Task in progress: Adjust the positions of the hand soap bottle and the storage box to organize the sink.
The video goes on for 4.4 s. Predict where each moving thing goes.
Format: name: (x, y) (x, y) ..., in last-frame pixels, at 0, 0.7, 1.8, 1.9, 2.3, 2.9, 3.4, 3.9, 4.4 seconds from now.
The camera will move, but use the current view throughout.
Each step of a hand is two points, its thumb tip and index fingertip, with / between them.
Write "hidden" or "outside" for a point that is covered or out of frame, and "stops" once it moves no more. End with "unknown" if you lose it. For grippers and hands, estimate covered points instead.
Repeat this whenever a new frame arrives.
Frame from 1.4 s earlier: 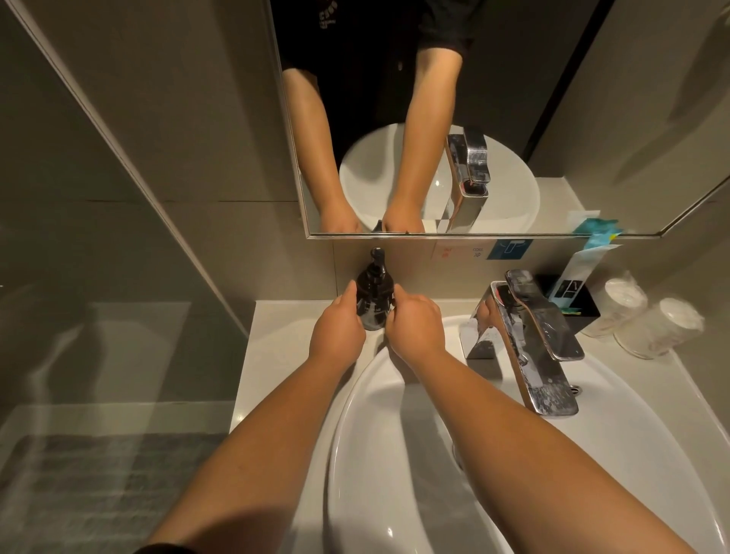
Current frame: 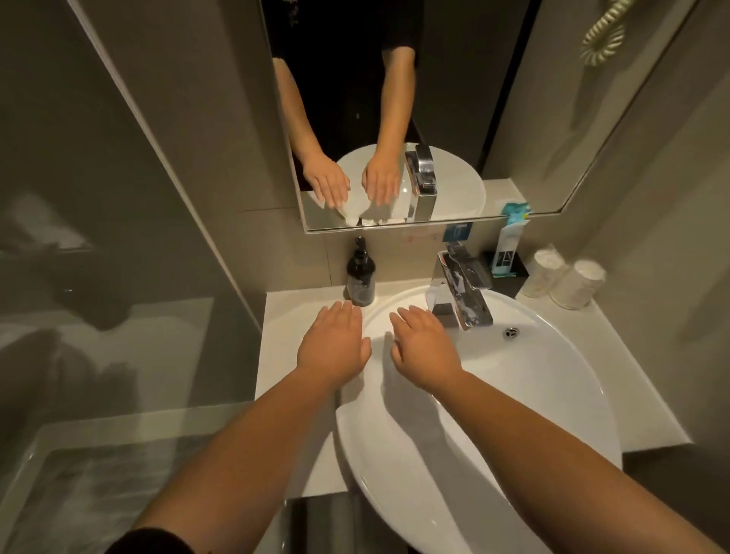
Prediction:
wrapped white paper cup: (543, 272) (543, 272) (543, 272) (543, 272) (543, 272) (543, 272) (543, 272) (526, 274) (525, 273)
left hand: (368, 335)/(357, 303) (499, 383)/(488, 347) (511, 317)/(488, 291) (511, 314)/(480, 295) (506, 318)/(474, 298) stops
right hand: (395, 342)/(396, 321) (524, 387)/(531, 353) (544, 310)/(545, 289) (535, 300)/(538, 281) (516, 286)/(524, 265) (510, 283)/(516, 264) (548, 266)/(554, 248) (541, 272)/(532, 262) (540, 275)/(531, 261)

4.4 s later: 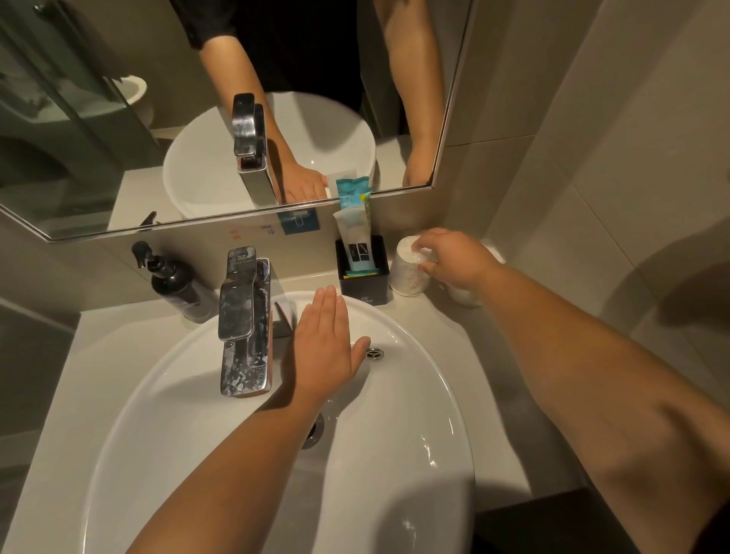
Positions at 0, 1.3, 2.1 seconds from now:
wrapped white paper cup: (470, 286) (463, 261) (460, 259)
right hand: (422, 268)/(414, 249) (474, 261)/(473, 256) (472, 259)/(471, 253)

